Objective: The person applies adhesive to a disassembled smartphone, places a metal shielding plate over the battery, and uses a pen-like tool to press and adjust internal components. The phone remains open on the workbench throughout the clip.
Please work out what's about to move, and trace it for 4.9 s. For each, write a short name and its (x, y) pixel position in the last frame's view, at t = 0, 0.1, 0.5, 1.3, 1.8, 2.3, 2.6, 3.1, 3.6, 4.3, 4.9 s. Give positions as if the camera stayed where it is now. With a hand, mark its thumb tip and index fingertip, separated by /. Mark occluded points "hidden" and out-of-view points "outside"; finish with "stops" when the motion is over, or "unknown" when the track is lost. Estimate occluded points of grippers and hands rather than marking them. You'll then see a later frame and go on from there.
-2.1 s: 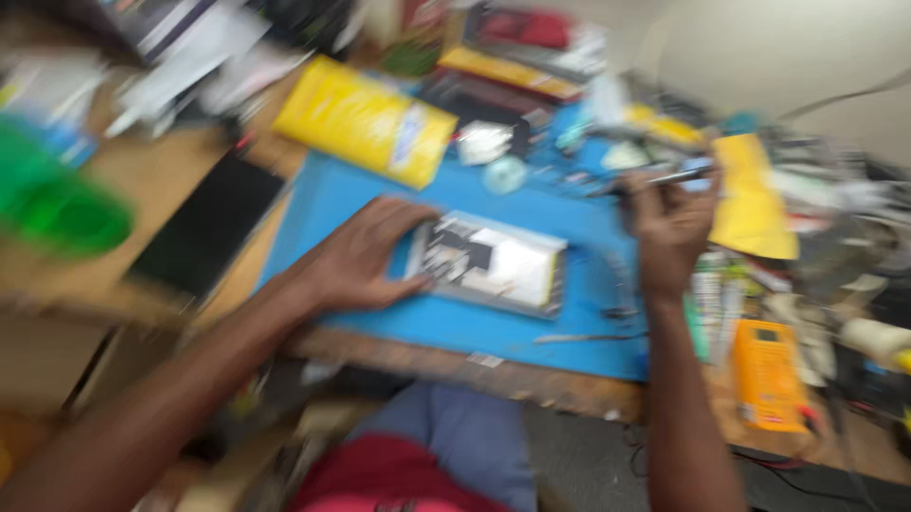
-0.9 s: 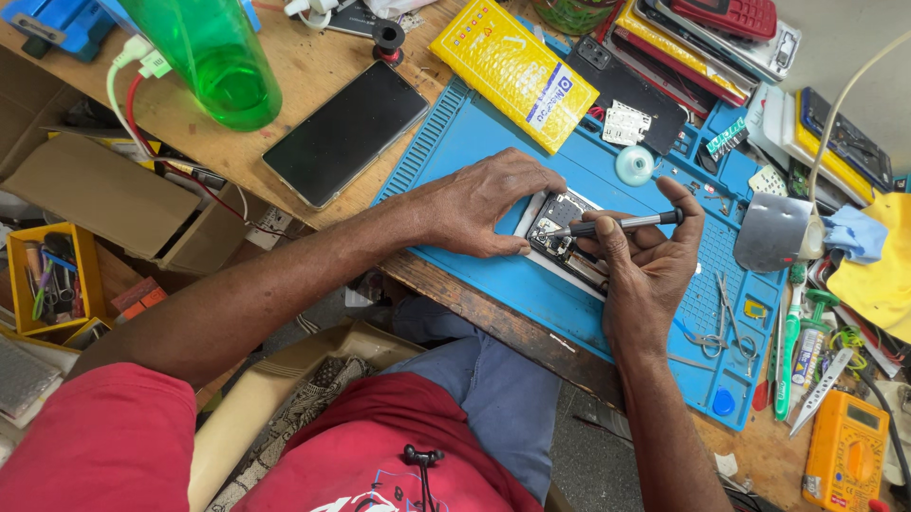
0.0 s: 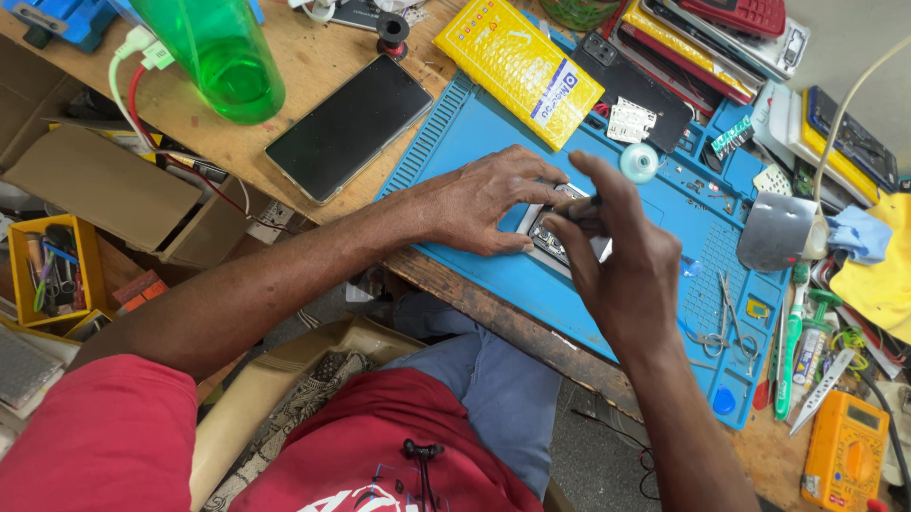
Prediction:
black and silver precision screwdriver: (581, 209) (584, 203) (598, 201) (595, 210) (640, 204) (800, 209) (792, 207) (800, 220) (642, 234) (640, 236) (598, 223)
left hand: (523, 248)/(566, 198) (526, 248)/(569, 198) (526, 249)/(568, 203) (529, 252)/(568, 202) (546, 244)/(593, 193) (535, 251)/(566, 197) (535, 254)/(567, 197) (538, 253)/(568, 196) (536, 248)/(565, 189) (536, 248)/(566, 188) (535, 250)/(571, 200)
right hand: (552, 222)/(589, 163) (545, 220)/(577, 151) (557, 221)/(587, 157) (557, 211)/(587, 139) (632, 212)/(702, 153) (779, 206)/(872, 177) (771, 205)/(863, 172) (779, 210)/(885, 179) (636, 232)/(702, 190) (631, 235)/(692, 199) (569, 226)/(611, 174)

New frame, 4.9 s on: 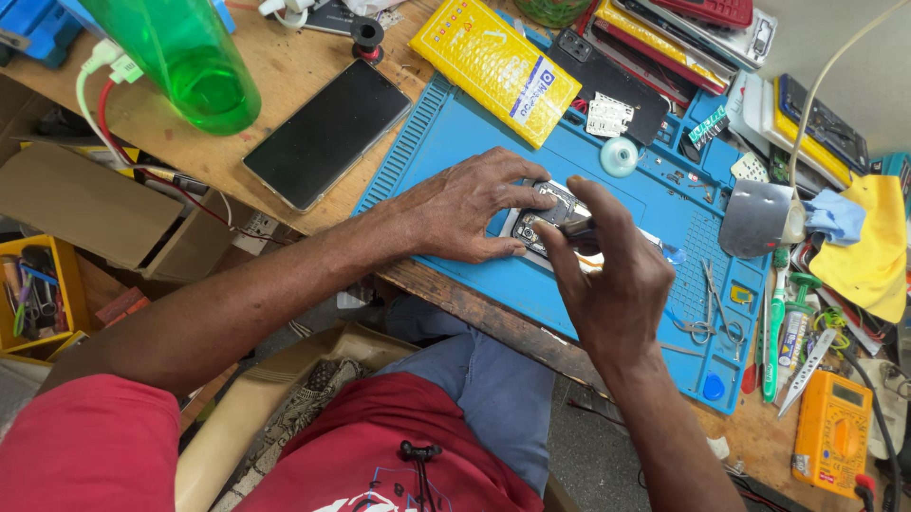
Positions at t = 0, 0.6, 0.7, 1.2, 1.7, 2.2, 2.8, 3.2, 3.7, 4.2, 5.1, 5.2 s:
black and silver precision screwdriver: (575, 228) (578, 228) (602, 210) (579, 224) (572, 216) (799, 207) (779, 198) (791, 208) (641, 232) stops
left hand: (517, 255)/(550, 203) (518, 251)/(554, 201) (519, 250)/(555, 201) (525, 250)/(563, 204) (517, 251)/(557, 204) (520, 252)/(560, 202) (517, 255)/(558, 203) (521, 253)/(560, 202) (519, 263)/(556, 209) (518, 266)/(554, 235) (523, 257)/(564, 183) (522, 255)/(560, 178)
right hand: (547, 231)/(585, 179) (558, 230)/(595, 166) (559, 232)/(595, 166) (561, 226)/(583, 165) (552, 241)/(588, 179) (779, 201)/(875, 170) (761, 195)/(850, 164) (774, 201)/(876, 171) (634, 233)/(701, 185) (632, 236)/(695, 190) (630, 240)/(694, 196) (631, 240)/(696, 197)

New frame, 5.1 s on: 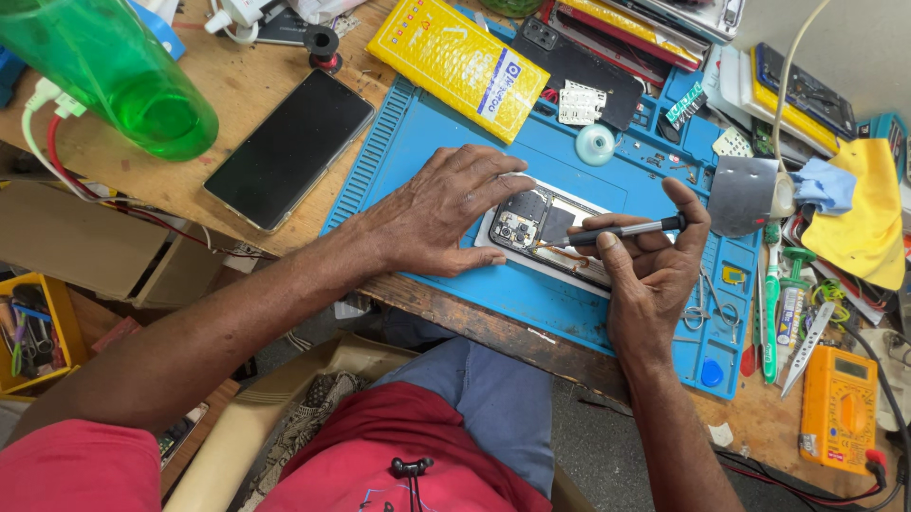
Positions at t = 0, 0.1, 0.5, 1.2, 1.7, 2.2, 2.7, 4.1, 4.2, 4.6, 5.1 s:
black and silver precision screwdriver: (612, 233) (614, 234) (603, 242) (576, 223) (564, 231) (580, 232) (582, 232) (766, 172) (761, 174) (746, 185) (630, 204)
right hand: (605, 237)/(669, 186) (606, 237)/(670, 188) (584, 244)/(644, 196) (546, 242)/(572, 177) (538, 241)/(554, 174) (542, 236)/(577, 169) (542, 242)/(578, 172) (740, 169)/(832, 128) (740, 172)/(833, 129) (736, 172)/(826, 143) (626, 194)/(682, 154)

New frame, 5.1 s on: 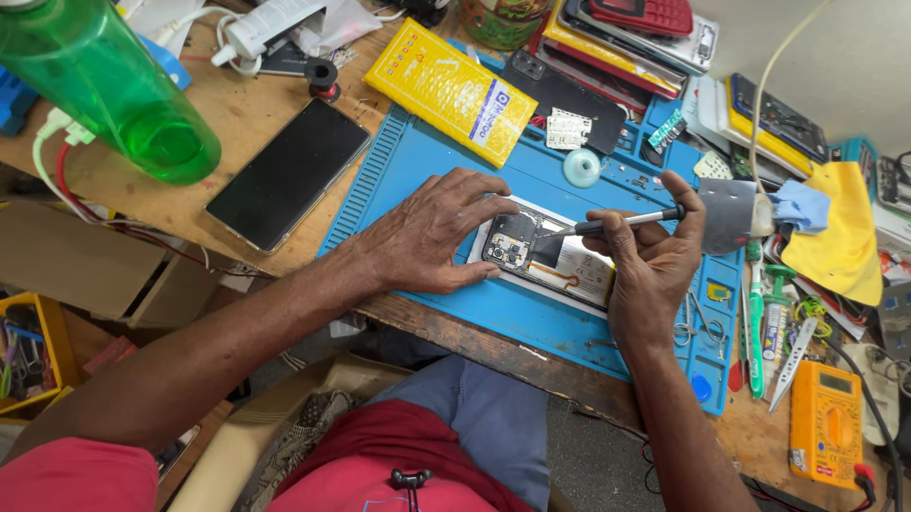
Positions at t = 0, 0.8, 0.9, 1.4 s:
black and silver precision screwdriver: (615, 223) (569, 220) stops
left hand: (489, 276)/(512, 208) (479, 277)/(501, 189) stops
right hand: (610, 214)/(663, 176) (563, 211)/(610, 169) (559, 213)/(606, 171) (555, 217)/(600, 174)

